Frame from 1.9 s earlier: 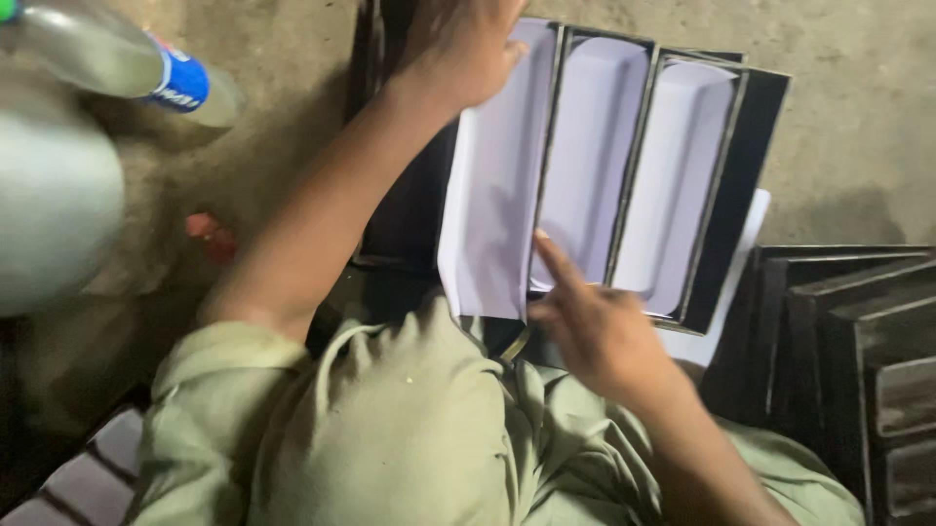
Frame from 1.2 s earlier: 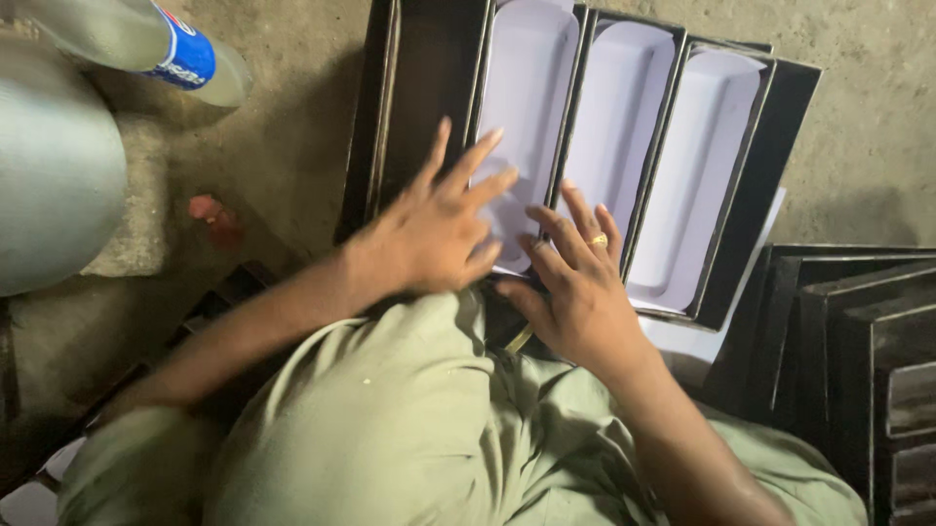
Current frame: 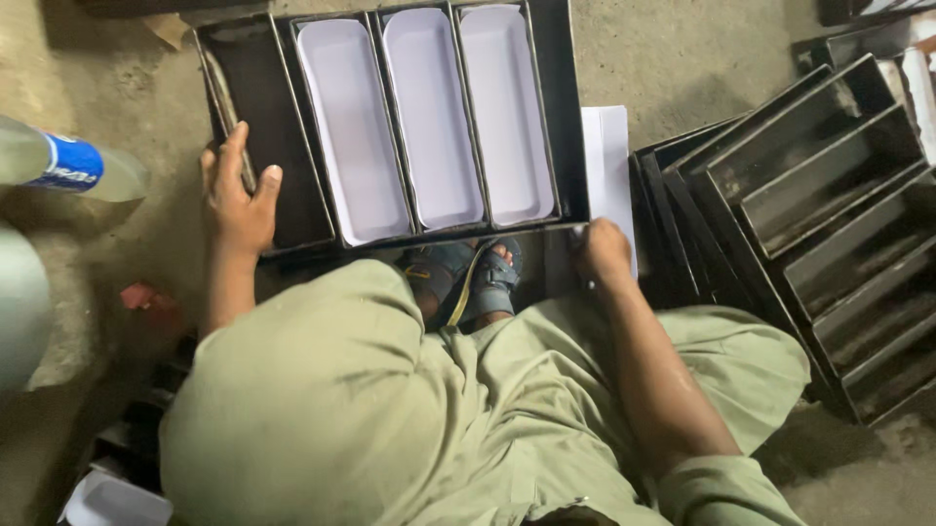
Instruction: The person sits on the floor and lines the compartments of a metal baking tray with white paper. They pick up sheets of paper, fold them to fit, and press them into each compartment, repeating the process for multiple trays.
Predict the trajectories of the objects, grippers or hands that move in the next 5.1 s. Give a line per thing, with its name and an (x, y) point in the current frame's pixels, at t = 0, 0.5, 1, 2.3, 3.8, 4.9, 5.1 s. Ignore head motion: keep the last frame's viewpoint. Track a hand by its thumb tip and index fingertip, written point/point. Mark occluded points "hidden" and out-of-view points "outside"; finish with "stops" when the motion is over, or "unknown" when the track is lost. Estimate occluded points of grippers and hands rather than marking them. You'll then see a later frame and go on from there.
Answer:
black metal baking tray: (398, 129) (413, 117) (389, 108) (389, 108) (379, 126) (476, 107) (442, 84)
white paper liner: (608, 183) (629, 170) (387, 186) (295, 158) (262, 131) stops
left hand: (275, 174)/(241, 128) (308, 179)/(255, 122) (344, 81)/(353, 69) (245, 59)/(226, 33) (245, 182)/(210, 152) (284, 148)/(276, 121) (243, 135)/(245, 127)
right hand: (573, 242)/(581, 239) (635, 184)/(644, 187) (420, 142)/(431, 105) (374, 236)/(343, 166) (588, 243)/(581, 238) (541, 57)/(522, 83) (504, 46)/(495, 72)

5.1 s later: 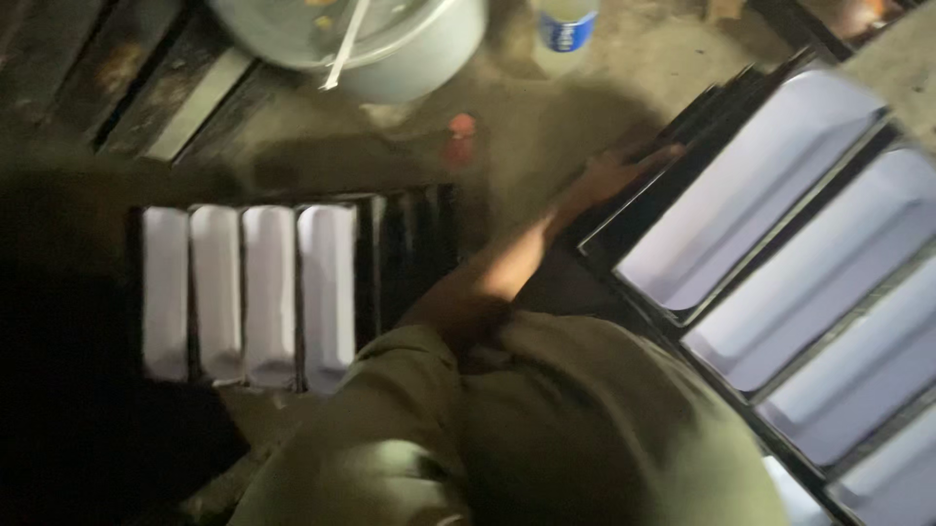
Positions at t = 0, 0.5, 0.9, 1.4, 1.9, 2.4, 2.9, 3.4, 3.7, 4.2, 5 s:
black metal baking tray: (834, 285) (663, 125) (233, 270) (216, 286) (85, 359) (85, 359) hidden hidden hidden hidden hidden
black metal baking tray: hidden hidden hidden hidden hidden hidden outside outside (916, 432) (755, 254) (770, 259)
left hand: (681, 150)/(676, 133) (321, 178)/(382, 145) outside/(69, 289) outside/(29, 331) outside outside (737, 524)/(868, 521) (862, 479)/outside (733, 262)/(747, 208) (629, 183)/(646, 142) (735, 236)/(770, 212)
right hand: outside/(886, 334) (903, 281)/(859, 260) (556, 245)/(515, 182) (534, 237)/(506, 193) (883, 401)/(855, 358) outside outside outside (731, 403)/(707, 391) (683, 361)/(688, 352) (655, 427)/(688, 405)

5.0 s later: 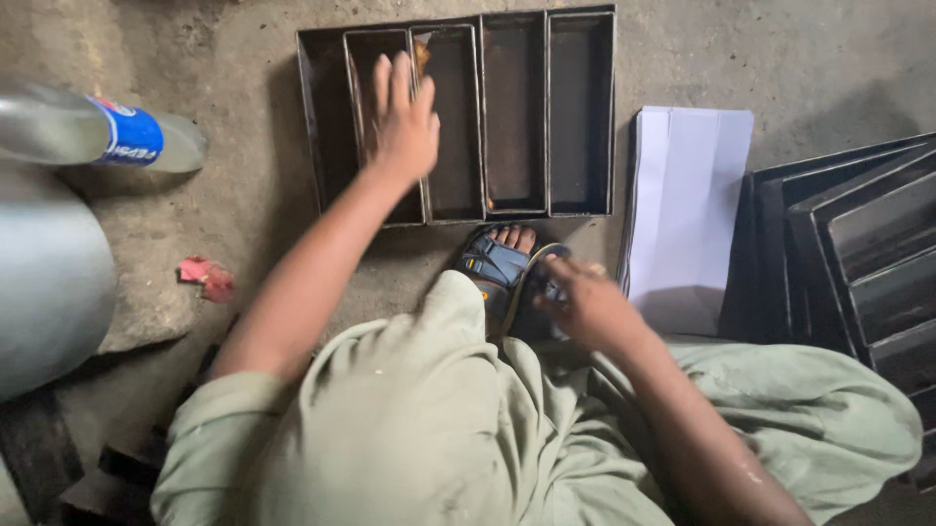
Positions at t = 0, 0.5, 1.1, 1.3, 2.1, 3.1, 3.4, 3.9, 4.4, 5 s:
metal loaf tin: (515, 114) (515, 114) (515, 114) (515, 114) (515, 114) (596, 129) (798, 42) outside (514, 117) (526, 71)
small paper scrap: (424, 41) (425, 42) (429, 81) (431, 95) (253, 244) stops
left hand: (437, 118)/(430, 78) (426, 53)/(421, 45) (429, 46)/(426, 45) (417, 85)/(411, 86) (470, 211)/(464, 190) (545, 120)/(558, 123) (515, 25)/outside (481, 155)/(482, 124) (486, 144)/(476, 131) (498, 195)/(498, 148)
right hand: (540, 303)/(544, 260) (538, 324)/(527, 287) (531, 320)/(527, 291) (523, 316)/(524, 294) (580, 298)/(581, 282) (542, 247)/(651, 171) (698, 141)/(881, 85) (695, 3)/outside (575, 184)/(569, 178) (646, 249)/(648, 252)

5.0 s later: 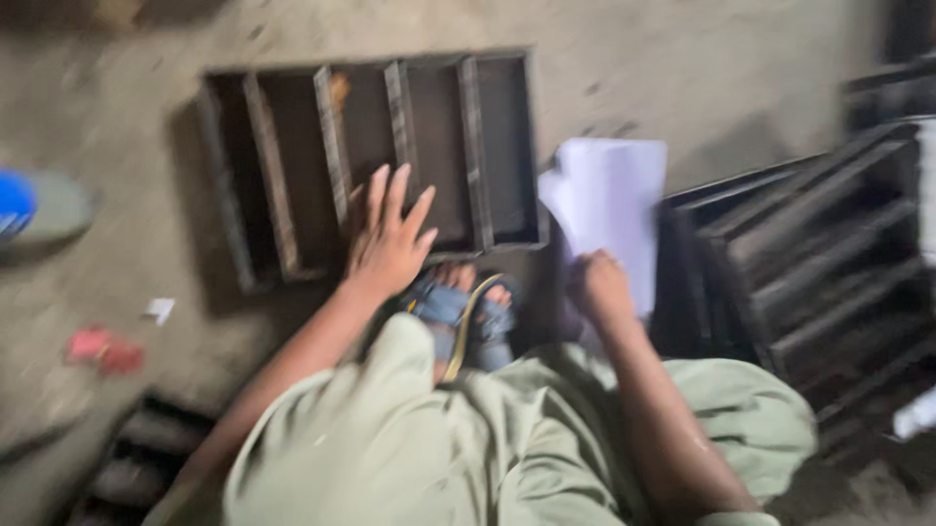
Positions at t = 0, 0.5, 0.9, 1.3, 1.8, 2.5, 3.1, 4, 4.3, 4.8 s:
white paper liner: (600, 226) (575, 225) (497, 240) (470, 230) (480, 222) (479, 240) (500, 179) (487, 157) stops
left hand: (430, 234)/(426, 188) (499, 205)/(492, 177) (508, 162)/(509, 146) (472, 148)/(475, 146) (508, 126)/(518, 109) (535, 119)/(532, 125) (489, 49)/(491, 42) (493, 252)/(476, 238) (500, 149)/(488, 121) (495, 138)/(485, 109)
right hand: (577, 270)/(579, 273) (585, 232)/(596, 242) (494, 239)/(506, 216) (539, 167)/(528, 162) (557, 150)/(544, 141) (558, 157)/(556, 133) (546, 274)/(561, 216) (513, 265)/(518, 242) (495, 275)/(491, 239) (483, 272)/(481, 243)

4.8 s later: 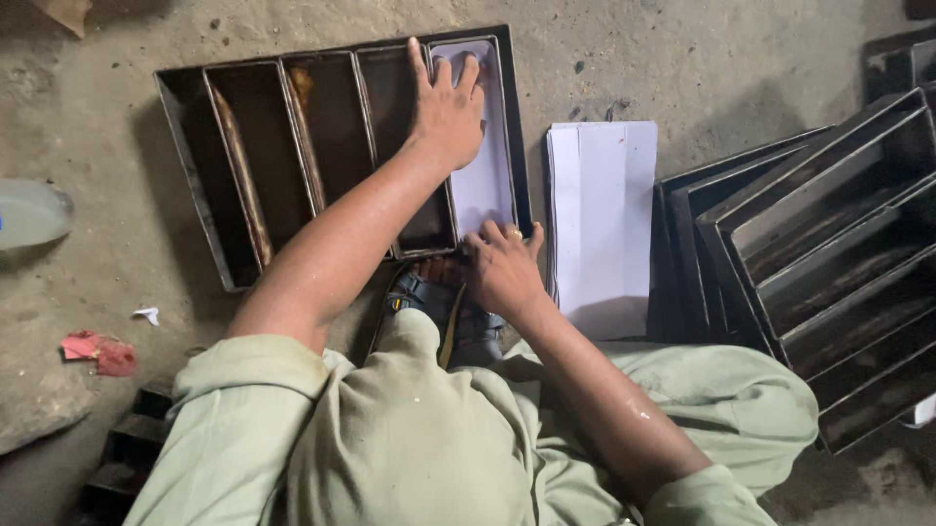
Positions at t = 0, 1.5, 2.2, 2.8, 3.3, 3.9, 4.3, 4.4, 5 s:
white paper liner: (478, 143) (469, 118) stops
white paper liner: hidden (613, 234) (625, 240) (604, 235) (432, 233) (393, 204) (408, 218) (405, 223) (417, 241)
white paper liner: hidden hidden hidden hidden hidden (574, 204) (559, 236) (575, 233) (589, 245)
left hand: (480, 122)/(468, 91) (375, 258)/(351, 224) (380, 277)/(359, 234) (426, 240)/(428, 202) (420, 142)/(430, 128) (388, 123)/(384, 113) (388, 128)/(392, 114) (379, 129)/(388, 119) (439, 115)/(435, 121)
right hand: (472, 266)/(469, 234) (566, 278)/(573, 271) (595, 259)/(601, 258) (574, 241)/(585, 249) (505, 171)/(526, 143) (476, 135)/(460, 150) (458, 156)/(459, 142) (464, 152)/(453, 120) (473, 158)/(463, 109)

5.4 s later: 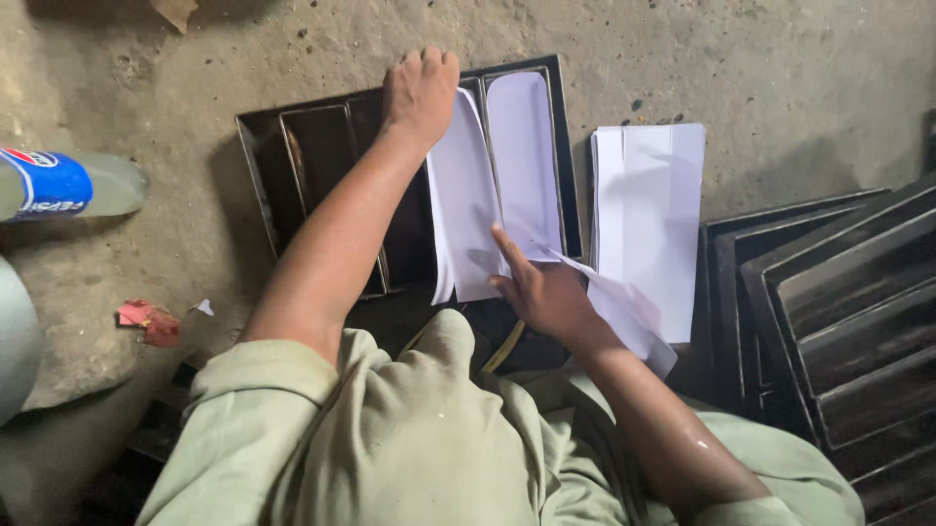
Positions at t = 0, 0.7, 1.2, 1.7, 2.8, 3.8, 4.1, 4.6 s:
white paper liner: (465, 197) (451, 192) (463, 181) (395, 118) stops
white paper liner: (622, 307) (645, 263) (645, 263) (649, 250) (545, 228) (451, 231) (455, 228) (418, 206)
left hand: (445, 70)/(450, 57) (469, 263)/(450, 251) (469, 187)/(460, 170) (508, 269)/(501, 236) (522, 203)/(516, 174) (428, 148)/(422, 149) (438, 135)/(434, 107) (383, 96)/(386, 90)
right hand: (504, 282)/(503, 225) (476, 298)/(486, 261) (531, 282)/(529, 246) (614, 258)/(615, 259) (513, 280)/(516, 270) (495, 157)/(483, 138) (504, 146)/(487, 138) (465, 228)/(476, 164)

